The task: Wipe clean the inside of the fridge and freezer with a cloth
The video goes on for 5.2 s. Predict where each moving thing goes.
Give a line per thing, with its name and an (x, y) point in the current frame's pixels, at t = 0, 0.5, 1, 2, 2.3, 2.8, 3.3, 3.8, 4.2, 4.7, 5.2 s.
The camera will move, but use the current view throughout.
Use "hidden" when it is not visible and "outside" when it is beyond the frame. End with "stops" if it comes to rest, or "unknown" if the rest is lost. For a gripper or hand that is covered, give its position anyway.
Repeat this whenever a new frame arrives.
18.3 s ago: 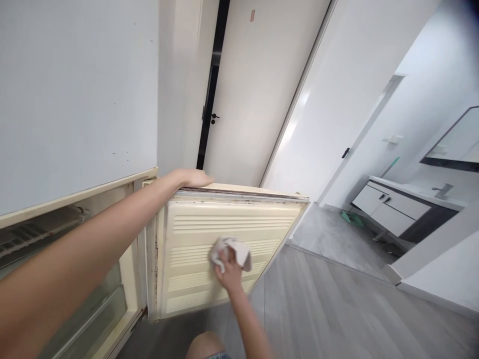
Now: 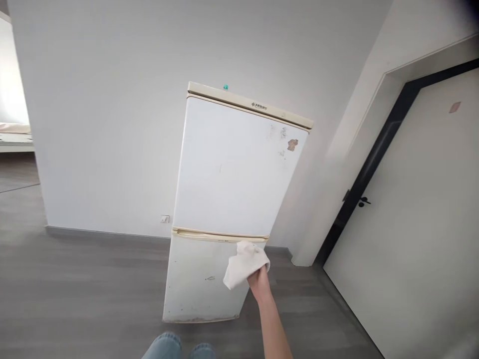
white cleaning cloth: (245, 264) outside (201, 346) (185, 338) (187, 331) (188, 337) (190, 338) (184, 317) (176, 295) (185, 313) (187, 321)

